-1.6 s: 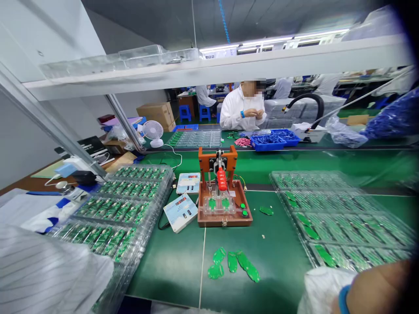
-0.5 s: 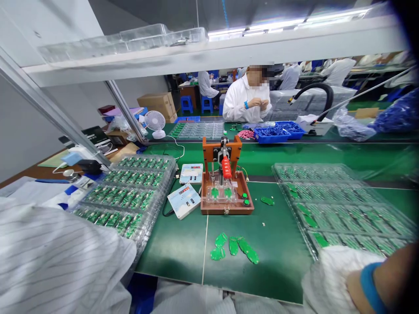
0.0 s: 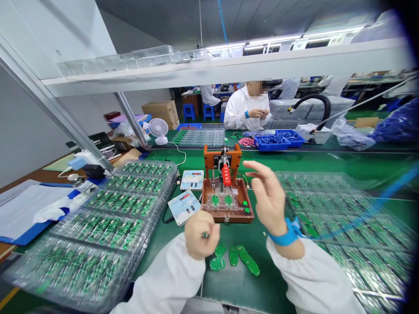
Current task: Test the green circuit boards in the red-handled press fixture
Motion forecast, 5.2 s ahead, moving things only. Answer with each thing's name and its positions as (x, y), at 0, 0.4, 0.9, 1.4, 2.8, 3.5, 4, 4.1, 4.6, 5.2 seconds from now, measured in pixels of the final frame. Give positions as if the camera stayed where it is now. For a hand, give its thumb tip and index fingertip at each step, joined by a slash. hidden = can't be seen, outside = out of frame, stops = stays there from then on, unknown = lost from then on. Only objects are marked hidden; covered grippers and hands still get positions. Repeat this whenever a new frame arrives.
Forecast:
red-handled press lever: (227, 176) (229, 181) (230, 181) (231, 181) (224, 130) stops
green oval circuit board: (215, 201) (215, 201) (215, 201) (215, 201) (217, 202) (228, 245) hidden hidden hidden hidden
green oval circuit board: (228, 201) (228, 201) (228, 201) (228, 201) (227, 201) (247, 246) (287, 181) (285, 182) (287, 176) hidden
right hand: (256, 179)/(250, 163) (227, 187)/(220, 173) (224, 188)/(219, 176) (226, 186)/(220, 173) (228, 196)/(226, 194) (250, 239)/(249, 236) (283, 173)/(286, 173) (282, 174)/(284, 173) (280, 172)/(283, 171) (238, 268)/(233, 253)

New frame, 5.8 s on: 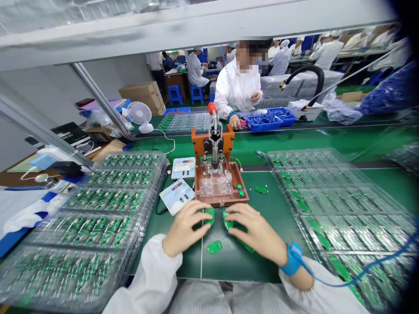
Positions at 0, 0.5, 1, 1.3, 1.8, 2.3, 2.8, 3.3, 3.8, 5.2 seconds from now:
red-handled press lever: (212, 109) (212, 109) (212, 109) (212, 109) (212, 109) (215, 130) (215, 157) (217, 158) (219, 161) (219, 161)
green oval circuit board: (208, 215) (209, 188) stops
green oval circuit board: (228, 220) (223, 186) (224, 186) (224, 189) (222, 186) stops
left hand: (209, 219)/(212, 216) (209, 191)/(210, 189) (208, 191)/(209, 189) (209, 198)/(210, 188) (221, 220)/(226, 208) (220, 219)/(225, 214) (219, 217)/(225, 214) (225, 222)/(226, 218) (188, 196)/(187, 173) (181, 202)/(183, 174)
right hand: (229, 227)/(224, 219) (222, 191)/(218, 182) (222, 191)/(220, 184) (222, 193)/(220, 187) (234, 120)/(234, 109) (218, 125)/(204, 110) (220, 175)/(212, 166) (221, 178)/(214, 169) (247, 162)/(241, 156) (250, 155)/(243, 151)

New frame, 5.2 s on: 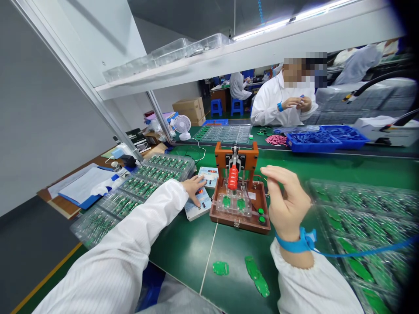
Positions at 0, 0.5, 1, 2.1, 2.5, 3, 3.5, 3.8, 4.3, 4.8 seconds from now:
green oval circuit board: (221, 268) (221, 268) (221, 266) (228, 259) stops
left hand: (199, 209)/(206, 182) (201, 206)/(206, 186) (224, 283)/(226, 268) (220, 255)/(227, 249) (143, 215)/(146, 215) (149, 218)/(148, 221) (138, 207)/(136, 211) (141, 212)/(140, 213) (141, 214)/(140, 216) (142, 215)/(138, 217)
right hand: (270, 178)/(261, 173) (256, 185)/(246, 176) (235, 201)/(229, 180) stops

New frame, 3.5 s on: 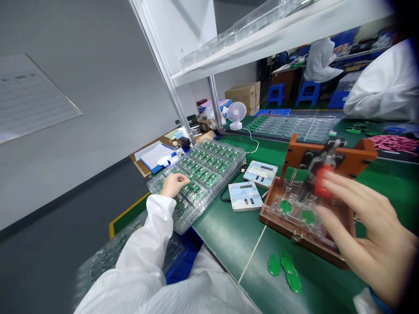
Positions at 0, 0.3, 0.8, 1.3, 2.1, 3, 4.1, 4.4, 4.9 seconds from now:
red-handled press lever: (323, 182) (323, 183) (324, 182) (325, 183) (325, 182) (325, 182) (325, 182) (321, 184) (353, 100)
green oval circuit board: hidden hidden hidden hidden (189, 186) (269, 251) (263, 251) stops
green oval circuit board: hidden hidden hidden hidden hidden (304, 270) (287, 258) stops
green oval circuit board: hidden hidden hidden hidden hidden (316, 279) (302, 265) stops
left hand: (192, 182)/(189, 185) (192, 187)/(191, 188) (192, 189)/(191, 190) (193, 190)/(189, 190) (193, 185)/(190, 185) (270, 257)/(268, 254) (268, 237)/(247, 240) (269, 239)/(247, 242) (264, 237)/(247, 241)
right hand: (315, 207)/(322, 182) (315, 207)/(320, 182) (319, 207)/(321, 182) (320, 207)/(325, 182) (328, 215)/(347, 190) (302, 273)/(302, 266) (334, 201)/(351, 170) (313, 194)/(305, 172) (358, 77)/(336, 89)

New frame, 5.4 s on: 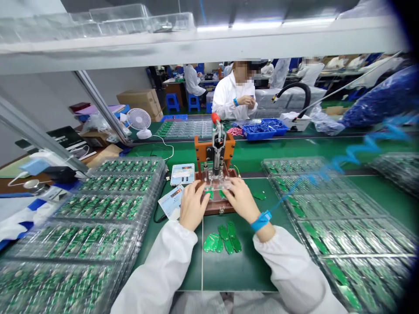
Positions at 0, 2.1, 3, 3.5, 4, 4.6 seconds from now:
green oval circuit board: (223, 194) (281, 165) hidden hidden hidden hidden
green oval circuit board: (208, 243) (208, 243) (209, 243) (209, 197) (210, 194) (210, 193)
green oval circuit board: (223, 232) (223, 232) (226, 233) (226, 195) (225, 194) (223, 192)
left hand: (208, 194)/(207, 185) (204, 250)/(207, 247) (205, 248)/(217, 246) (208, 202)/(209, 197) (212, 199)/(211, 195) (222, 229)/(224, 216)
right hand: (224, 188)/(222, 186) (279, 160)/(281, 160) (224, 241)/(217, 228) (224, 200)/(223, 191) (222, 199)/(220, 191) (241, 147)/(239, 141)

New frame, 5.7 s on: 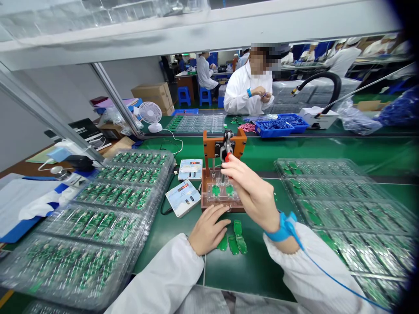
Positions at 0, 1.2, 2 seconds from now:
left hand: (224, 227)/(230, 223) (191, 201)/(196, 174) (185, 204)/(189, 174)

